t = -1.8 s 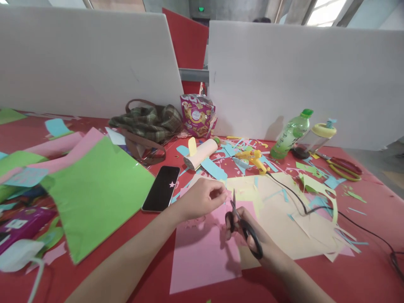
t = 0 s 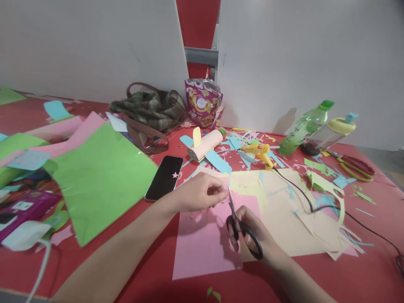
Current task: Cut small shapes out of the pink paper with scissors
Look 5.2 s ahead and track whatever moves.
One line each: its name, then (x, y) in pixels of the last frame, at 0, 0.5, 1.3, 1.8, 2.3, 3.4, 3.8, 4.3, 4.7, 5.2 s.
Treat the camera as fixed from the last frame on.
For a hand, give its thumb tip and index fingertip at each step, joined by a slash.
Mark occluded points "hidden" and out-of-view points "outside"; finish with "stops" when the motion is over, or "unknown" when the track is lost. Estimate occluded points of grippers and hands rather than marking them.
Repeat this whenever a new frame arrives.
black-handled scissors: (235, 218) (236, 218) (237, 218) (237, 218) (243, 213) (242, 213) (242, 213) (249, 209) (260, 206) (256, 208)
small pink paper piece: (228, 194) (229, 195) (229, 197) (231, 198) (237, 198) (239, 200) (240, 200) (240, 202) (243, 215) (240, 216)
left hand: (226, 196)/(220, 205) (227, 198)/(221, 207) (229, 199)/(222, 208) (232, 199)/(223, 209) (240, 198)/(231, 209) (242, 197)/(237, 212) (242, 197)/(237, 214) (241, 201)/(234, 214) (240, 218)/(230, 225) (238, 213)/(236, 224)
right hand: (247, 239)/(241, 229) (248, 238)/(241, 230) (246, 238)/(242, 229) (247, 235)/(243, 228) (252, 229)/(245, 226) (246, 226)/(245, 227) (245, 224)/(245, 226) (247, 220)/(249, 219) (245, 216)/(256, 211) (242, 219)/(254, 214)

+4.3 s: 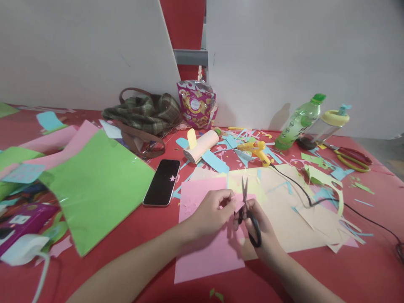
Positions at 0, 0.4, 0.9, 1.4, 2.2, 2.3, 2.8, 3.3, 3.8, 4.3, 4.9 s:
black-handled scissors: (246, 208) (257, 204) (253, 206) (257, 203) (238, 215) stops
small pink paper piece: (237, 201) (241, 215) (238, 215) (239, 210) (230, 192) (230, 192) (231, 194) stops
left hand: (238, 200)/(232, 214) (238, 217)/(228, 225) (236, 213)/(234, 224) (240, 209)/(236, 222) (227, 193)/(225, 204) (227, 194)/(226, 205) (228, 195)/(227, 206) (228, 196)/(226, 207) stops
right hand: (245, 219)/(248, 218) (242, 215)/(254, 209) (240, 218)/(252, 212) (242, 212)/(255, 209) (243, 238)/(239, 221) (244, 238)/(239, 221) (247, 237)/(238, 220) (246, 237)/(240, 224) (253, 236)/(240, 223) (253, 236)/(242, 226) (248, 236)/(242, 224)

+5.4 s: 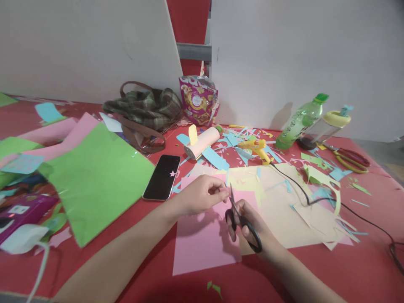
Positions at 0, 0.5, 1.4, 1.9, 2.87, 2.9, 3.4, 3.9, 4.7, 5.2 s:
black-handled scissors: (236, 213) (236, 212) (236, 212) (237, 211) (240, 210) (240, 210) (239, 210) (239, 210) (254, 202) (255, 203)
small pink paper piece: (229, 191) (229, 191) (230, 193) (232, 194) (236, 193) (236, 193) (236, 194) (236, 194) (241, 204) (239, 213)
left hand: (230, 194)/(226, 205) (230, 194)/(226, 205) (233, 195)/(225, 208) (235, 195)/(228, 207) (238, 192)/(235, 209) (238, 192)/(234, 209) (237, 192)/(234, 210) (238, 194)/(235, 211) (240, 205)/(234, 220) (234, 219)/(229, 228)
right hand: (246, 229)/(240, 220) (244, 230)/(239, 221) (243, 226)/(240, 220) (246, 226)/(241, 220) (243, 221)/(242, 219) (244, 221)/(242, 219) (242, 220)/(241, 218) (240, 219)/(242, 218) (243, 209)/(250, 207) (239, 214)/(251, 207)

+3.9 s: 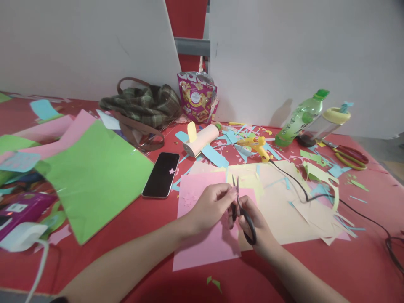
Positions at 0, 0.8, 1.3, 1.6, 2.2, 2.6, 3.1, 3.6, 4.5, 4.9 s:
black-handled scissors: (239, 206) (253, 199) (255, 199) (253, 200) (256, 198) (254, 198) (235, 209) stops
small pink paper piece: (235, 191) (240, 201) (239, 209) (236, 207) (233, 197) (237, 205) (226, 180) (229, 186) stops
left hand: (237, 191)/(234, 208) (239, 201)/(234, 217) (233, 215)/(229, 225) (231, 210)/(229, 219) (232, 195)/(226, 206) (239, 205)/(232, 216) (226, 181)/(222, 193) (228, 187)/(224, 199) (228, 187)/(224, 197) (226, 190)/(221, 200)
right hand: (239, 216)/(241, 215) (243, 205)/(249, 204) (238, 211)/(250, 204) (238, 211)/(250, 204) (240, 209)/(253, 203) (239, 208)/(251, 203) (237, 225)/(237, 215) stops

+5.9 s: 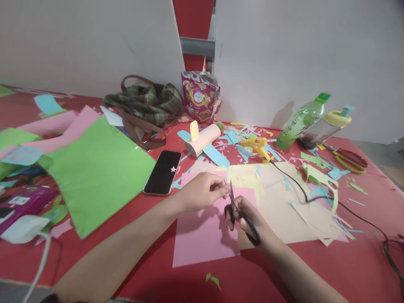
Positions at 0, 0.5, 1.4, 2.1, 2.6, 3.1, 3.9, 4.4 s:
black-handled scissors: (235, 207) (235, 208) (237, 205) (238, 205) (239, 205) (239, 206) (247, 198) (256, 195)
small pink paper piece: (229, 189) (229, 189) (232, 188) (235, 188) (236, 189) (236, 190) (237, 195) (241, 204)
left hand: (229, 189)/(222, 201) (230, 189)/(224, 200) (233, 189)/(229, 201) (236, 188)/(229, 201) (236, 189)/(232, 203) (236, 190)/(232, 204) (238, 194)/(233, 208) (243, 206)/(233, 218)
right hand: (242, 222)/(239, 215) (241, 218)/(239, 216) (243, 217)/(239, 213) (242, 215)/(240, 210) (240, 214)/(240, 211) (237, 214)/(240, 212) (242, 205)/(249, 204) (242, 205)/(252, 200)

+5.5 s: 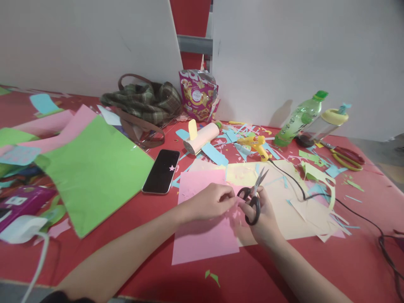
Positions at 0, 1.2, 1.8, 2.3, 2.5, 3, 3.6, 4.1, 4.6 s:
black-handled scissors: (254, 193) (234, 205) stops
small pink paper piece: (237, 199) (227, 183) stops
left hand: (233, 199)/(233, 209) (227, 185)/(221, 195) (228, 186)/(219, 195) stops
right hand: (240, 203)/(252, 199) (235, 216)/(236, 211) (237, 218)/(235, 212) (237, 219)/(236, 214) stops

